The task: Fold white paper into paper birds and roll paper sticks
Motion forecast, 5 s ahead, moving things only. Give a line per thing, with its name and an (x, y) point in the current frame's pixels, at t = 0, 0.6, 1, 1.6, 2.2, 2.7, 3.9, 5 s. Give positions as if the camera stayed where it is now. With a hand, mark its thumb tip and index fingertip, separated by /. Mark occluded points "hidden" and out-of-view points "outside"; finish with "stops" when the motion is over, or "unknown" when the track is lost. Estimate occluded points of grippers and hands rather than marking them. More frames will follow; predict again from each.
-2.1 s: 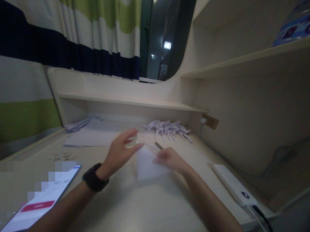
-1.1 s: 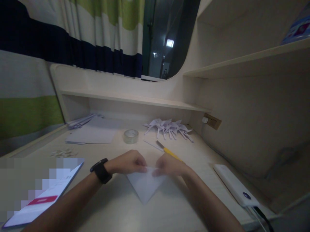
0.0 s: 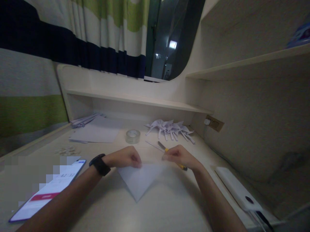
square sheet of white paper: (139, 178) (154, 178) (155, 175) (156, 165) (151, 168) (149, 155) (145, 172) (142, 168)
left hand: (143, 167)/(138, 172) (135, 168)/(133, 172) (139, 156)/(138, 158) (149, 151)/(147, 150) (142, 141)/(143, 146) (147, 149)/(147, 152) (143, 183)/(149, 168) (143, 172)/(144, 167)
right hand: (163, 159)/(163, 162) (163, 167)/(171, 172) (164, 165)/(171, 169) (164, 161)/(168, 165) (157, 162)/(161, 168) (157, 157)/(157, 160) (153, 163)/(154, 167) (184, 165)/(176, 155)

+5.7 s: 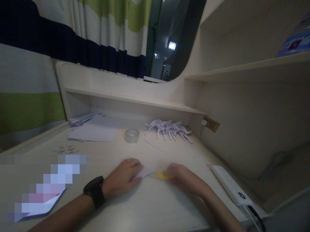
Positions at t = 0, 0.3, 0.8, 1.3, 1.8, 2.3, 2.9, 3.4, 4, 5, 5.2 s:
square sheet of white paper: (142, 171) (144, 172) (143, 173) (143, 174) (142, 175) (141, 175) (143, 173) (140, 168) (146, 171) (144, 183) (143, 184)
yellow utility knife: (164, 175) (161, 176) (161, 176) (159, 176) (158, 176) (156, 177) (175, 173) (170, 166) (173, 176) (166, 176) (166, 176)
left hand: (142, 177)/(146, 171) (140, 179)/(146, 173) (141, 183)/(149, 172) (142, 185)/(147, 170) unknown
right hand: (170, 179)/(165, 181) (169, 179)/(162, 181) (169, 179)/(160, 177) (166, 181)/(158, 177) (163, 181)/(157, 176) (162, 183)/(157, 177) (178, 178)/(174, 173) (176, 172)/(169, 165) (173, 181)/(171, 177) (168, 181)/(165, 178) (168, 181)/(165, 178)

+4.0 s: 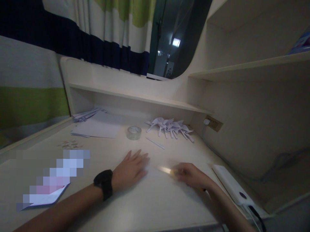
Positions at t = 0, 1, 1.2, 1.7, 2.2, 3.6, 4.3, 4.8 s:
square sheet of white paper: (147, 168) (145, 179) (145, 179) (140, 178) (139, 180) (138, 173) (136, 174) (143, 178)
yellow utility knife: (174, 173) (167, 172) (168, 173) (167, 173) (167, 172) (163, 176) (162, 181) (160, 181)
left hand: (146, 171)/(151, 160) (144, 170)/(147, 171) (144, 172)/(149, 169) (141, 165)/(141, 157) (142, 164)/(141, 159) (138, 154)/(138, 157) (136, 156)/(136, 160) (142, 172)/(147, 162)
right hand: (174, 178)/(172, 174) (169, 178)/(166, 175) (169, 178)/(166, 175) (169, 178)/(165, 174) (169, 178)/(165, 173) (166, 180)/(162, 176) (167, 183)/(166, 185) (164, 185)/(164, 187)

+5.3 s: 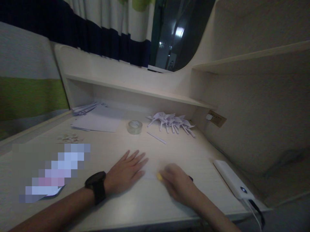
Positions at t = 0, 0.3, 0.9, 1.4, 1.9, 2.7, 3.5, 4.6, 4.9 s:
square sheet of white paper: (145, 175) (145, 175) (146, 174) (136, 169) (140, 169) (139, 164) (136, 150) (141, 152) (140, 153)
yellow utility knife: (160, 177) (161, 177) (161, 176) (174, 174) (179, 171) stops
right hand: (164, 179)/(163, 181) (164, 181)/(161, 181) (165, 178)/(160, 178) (175, 175)/(169, 175) (156, 165)/(152, 157) (145, 151)/(146, 147) (152, 150)/(152, 152) (155, 148)/(154, 146) (158, 150)/(155, 147)

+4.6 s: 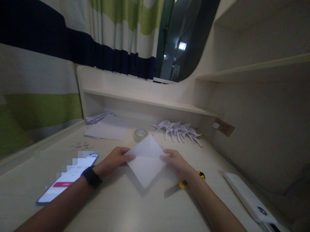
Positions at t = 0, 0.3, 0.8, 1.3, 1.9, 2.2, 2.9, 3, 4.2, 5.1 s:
square sheet of white paper: (146, 161) (146, 162) (146, 171) (150, 184) (146, 183) (142, 179) (152, 174) (153, 175) (154, 174) (154, 173)
yellow utility knife: (184, 184) (184, 184) (184, 184) (184, 184) (184, 184) (184, 184) (184, 184) (184, 184) (191, 189) (175, 180)
left hand: (136, 157)/(138, 158) (133, 154)/(137, 152) (138, 157)/(137, 158) (146, 163)/(147, 164) (148, 169)/(148, 174) (135, 166)/(132, 172) (152, 184)/(158, 170) (152, 182)/(157, 171) (154, 170)/(154, 177) (155, 172)/(156, 176)
right hand: (160, 158)/(159, 155) (163, 160)/(161, 156) (166, 163)/(163, 165) (154, 175)/(156, 177) (157, 176)/(157, 178) (168, 173)/(167, 176) (176, 178)/(171, 171) (182, 184)/(176, 172) (196, 196)/(196, 194) (181, 186)/(173, 179)

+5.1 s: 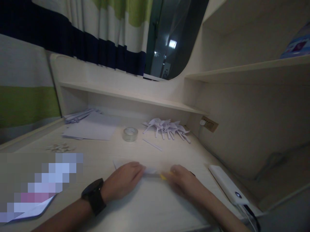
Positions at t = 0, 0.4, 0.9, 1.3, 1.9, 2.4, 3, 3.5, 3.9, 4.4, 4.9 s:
square sheet of white paper: (144, 171) (143, 171) (144, 173) (139, 173) (131, 169) (141, 174) (141, 174) (142, 174) (138, 174) (128, 177) (133, 172)
yellow utility knife: (165, 177) (163, 175) (163, 176) (163, 177) (162, 177) (161, 177) (160, 178) (174, 173) (175, 171) (175, 166) (158, 160)
left hand: (145, 171)/(146, 174) (141, 181)/(147, 175) (139, 185)/(146, 175) (147, 187)/(153, 174) (148, 185)/(156, 173) (140, 182)/(145, 166) (140, 181)/(143, 165) (140, 182)/(143, 164) (137, 179)/(132, 165) (120, 173)/(117, 156) (124, 169)/(129, 151)
right hand: (171, 182)/(163, 176) (167, 180)/(159, 172) (168, 182)/(158, 174) (168, 182)/(162, 178) (168, 182)/(161, 178) (168, 182)/(161, 176) (166, 183)/(161, 177) (175, 177)/(172, 171) (177, 174)/(174, 168) (171, 162)/(170, 167) (149, 154)/(151, 156)

